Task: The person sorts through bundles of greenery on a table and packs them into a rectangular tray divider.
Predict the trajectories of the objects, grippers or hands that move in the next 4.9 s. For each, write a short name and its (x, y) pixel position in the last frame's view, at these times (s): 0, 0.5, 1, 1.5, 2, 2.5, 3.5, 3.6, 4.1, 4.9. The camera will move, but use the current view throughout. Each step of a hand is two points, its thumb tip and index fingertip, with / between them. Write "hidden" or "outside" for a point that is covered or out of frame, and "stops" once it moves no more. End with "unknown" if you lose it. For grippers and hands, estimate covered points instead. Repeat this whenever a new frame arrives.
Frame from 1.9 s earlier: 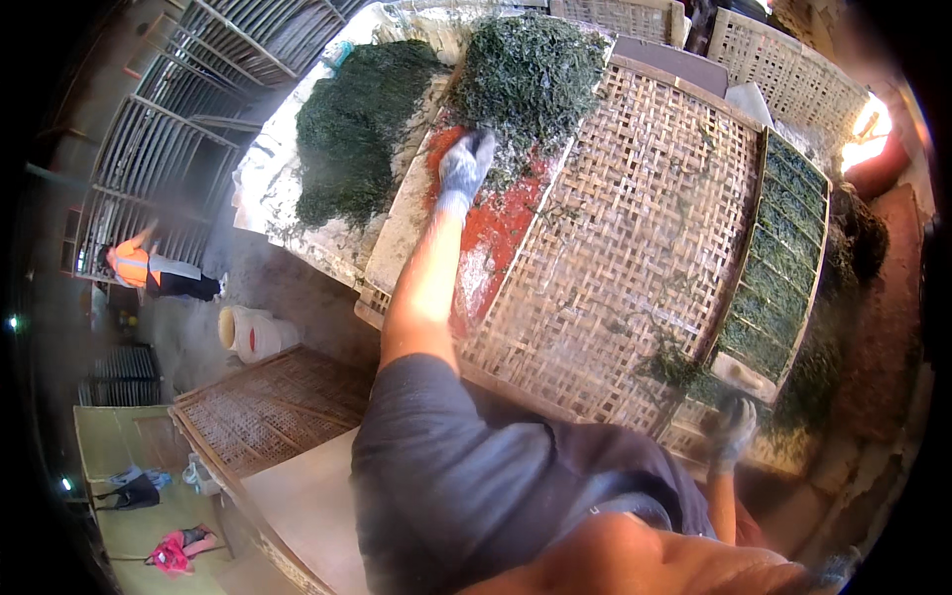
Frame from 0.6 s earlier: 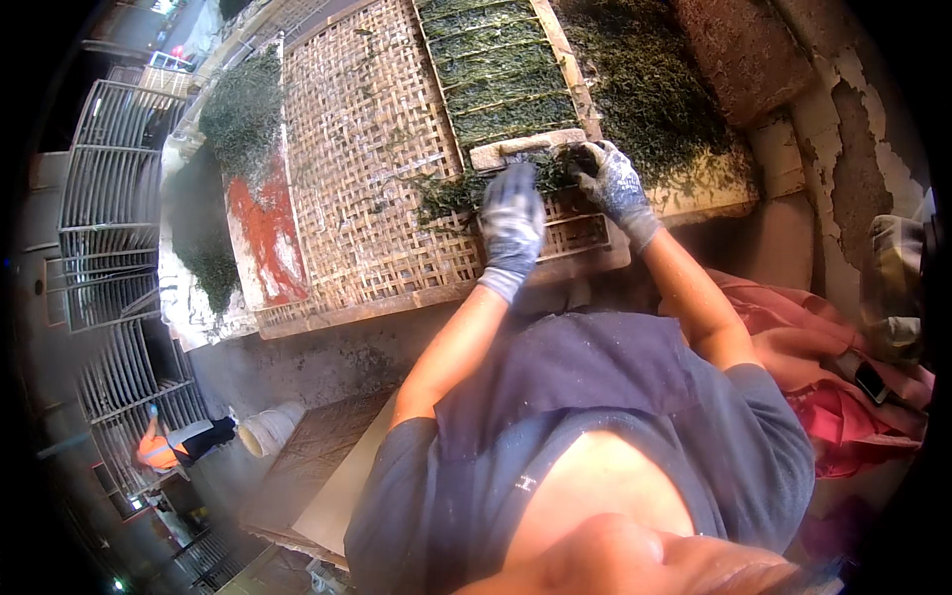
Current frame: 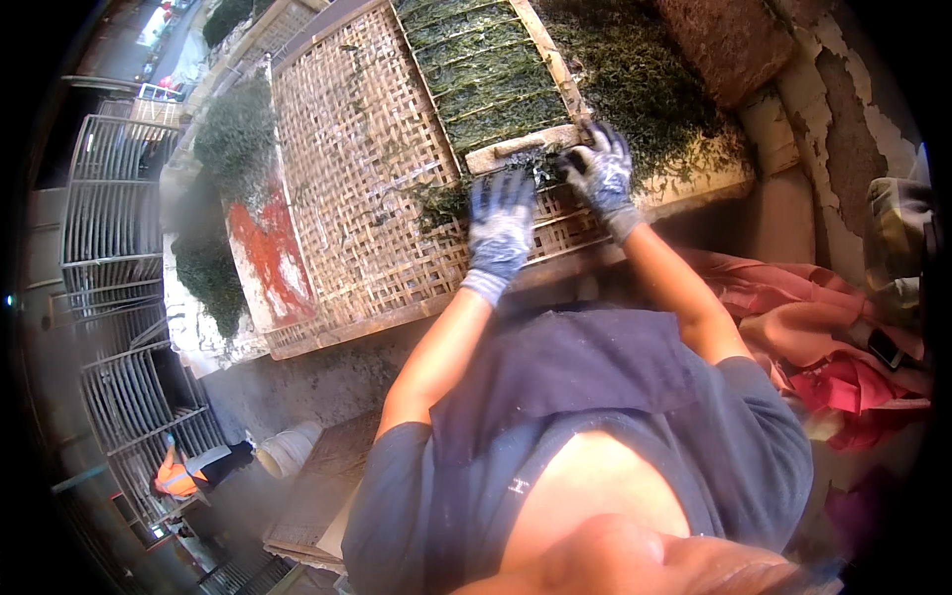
bundle of green strands: (498, 181) (505, 178) (490, 185) (486, 195) (502, 187) (500, 188) (497, 187) (491, 190) (505, 192) (517, 177)
left hand: (530, 214)/(530, 182) (519, 213)/(520, 180) (537, 207)/(535, 173) (566, 185)/(561, 173) (572, 199)/(569, 188) (459, 250)/(457, 224) (490, 258)/(491, 234) (517, 273)/(521, 246) (538, 208)/(529, 187) (532, 224)/(528, 190)
right hand: (563, 167)/(567, 155) (562, 167)/(573, 150) (574, 197)/(564, 164) (520, 175)/(521, 163) (575, 140)/(565, 130) (551, 197)/(535, 179) (544, 203)/(538, 204) (529, 208)/(517, 209) (470, 204)/(458, 189) (530, 185)/(516, 164)

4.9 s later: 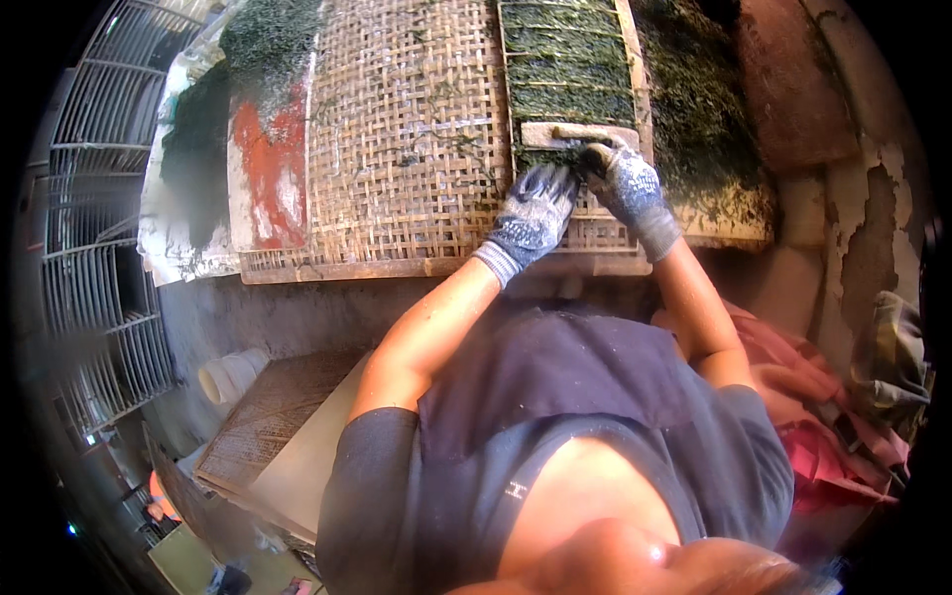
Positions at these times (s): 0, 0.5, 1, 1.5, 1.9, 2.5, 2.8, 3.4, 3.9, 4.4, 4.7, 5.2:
wooden press block with handle: (577, 135) (577, 135) (579, 135) (606, 166) (576, 177) (572, 182) (582, 172) stops
bundle of green strands: (565, 161) (565, 164) (583, 143) stops
bundle of green strands: hidden hidden hidden hidden hidden (693, 83) (748, 23) (750, 24) (743, 37) (702, 13) (678, 16) (728, 52)
small clump of green strands: hidden hidden hidden hidden hidden hidden hidden hidden hidden (716, 73) (753, 41) (764, 46)
left hand: (565, 211)/(572, 177) (543, 200)/(551, 168) (548, 252)/(571, 225) (595, 172)/(603, 137) (568, 194)/(584, 154) (561, 200)/(580, 157) (574, 192)/(588, 150) (740, 43)/(740, 48) (754, 16)/(751, 22) outside (686, 1)/(689, 5) (735, 66)/(744, 70)
right hand: (581, 174)/(573, 148) (587, 170)/(578, 155) (580, 137)/(581, 120) (638, 147)/(648, 113) (693, 103)/(692, 71) (707, 90)/(696, 73) (758, 43)/(745, 6) (781, 36)/outside (676, 146)/(690, 107) (723, 85)/(722, 69) (757, 57)/(758, 28) (775, 48)/(780, 28)

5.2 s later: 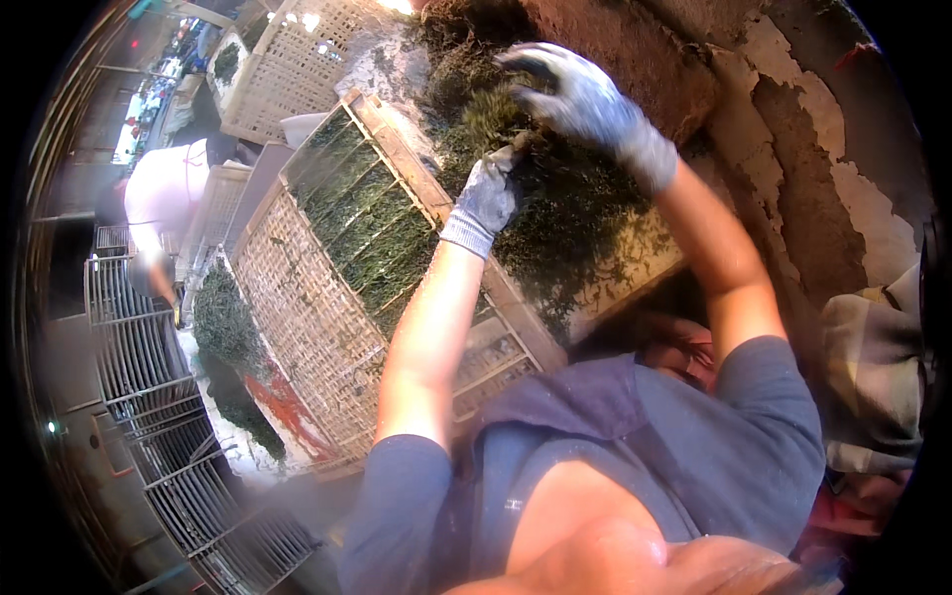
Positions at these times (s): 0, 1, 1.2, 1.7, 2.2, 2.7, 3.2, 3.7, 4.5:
bundle of green strands: (498, 131) (440, 48) (471, 167) (449, 367) (481, 351) (472, 359) (466, 362) (478, 360) (474, 353)
handful of powdery chopped greens: hidden hidden hidden hidden hidden hidden hidden (250, 343) (283, 407)
left hand: (512, 145)/(533, 124) outside (463, 201)/(503, 174) (423, 376)/(429, 367) (478, 390)/(462, 367) (471, 393)/(466, 368) (331, 413)/(313, 419) (253, 343)/(249, 341) (288, 409)/(275, 397)
right hand: (516, 95)/(504, 55) (555, 216)/(547, 182) (520, 239)/(522, 171) (484, 334)/(479, 319) (529, 297)/(541, 291) (542, 282)/(545, 268) (482, 360)/(484, 348) (484, 356)/(492, 349) (487, 354)/(488, 337)

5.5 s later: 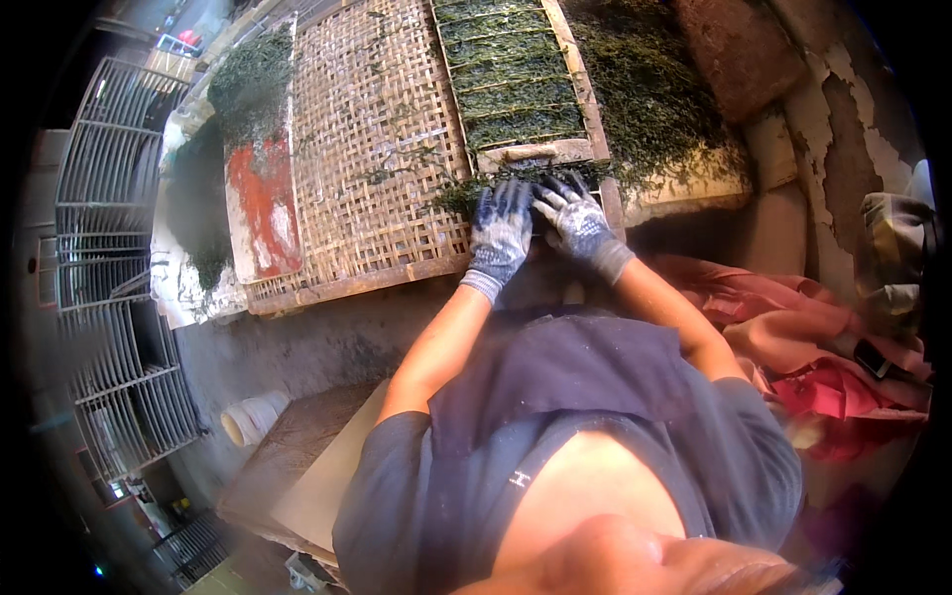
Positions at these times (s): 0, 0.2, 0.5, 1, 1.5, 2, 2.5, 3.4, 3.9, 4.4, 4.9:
wooden press block with handle: (534, 155) (534, 155) (534, 155) (534, 155) (534, 155) (534, 155) (534, 155) (534, 155) (535, 156) (553, 178) (548, 183)
bundle of green strands: (525, 181) (533, 183) (525, 184) (517, 192) (506, 193) (507, 189) (503, 196) (534, 185) (512, 171) stops
handful of powdery chopped greens: (513, 178) (526, 177) (537, 173) hidden hidden hidden hidden hidden hidden hidden hidden
left hand: (525, 219)/(527, 186) (527, 219)/(528, 186) (541, 219)/(554, 184) (578, 210)/(583, 178) (576, 216)/(575, 198) (490, 249)/(497, 225) (538, 223)/(537, 201) (502, 219)/(508, 188) (508, 228)/(516, 201) (573, 154)/(576, 119) (558, 175)/(564, 137)
right hand: (559, 225)/(547, 191) (567, 227)/(562, 188) (566, 228)/(560, 194) (596, 191)/(596, 164) (548, 185)/(537, 170) (553, 210)/(539, 199) (489, 212)/(475, 199) (574, 197)/(557, 173) (544, 162)/(539, 147) (570, 154)/(567, 142) (638, 38)/(670, 37)

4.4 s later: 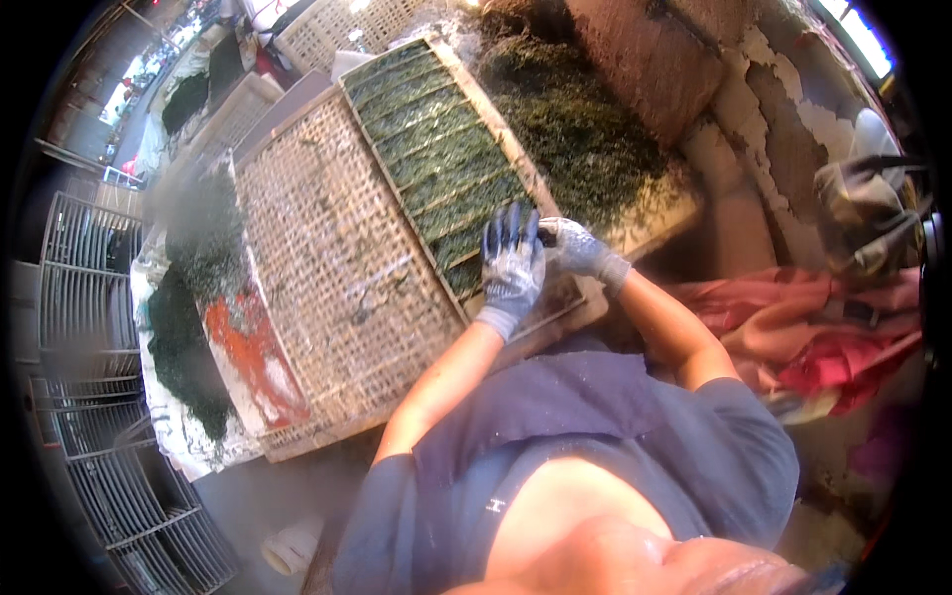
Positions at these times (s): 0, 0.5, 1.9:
left hand: (535, 247)/(530, 213) (526, 268)/(521, 230) (521, 267)/(518, 228)
right hand: (533, 246)/(526, 234) (558, 91)/(585, 77) (565, 117)/(562, 99)

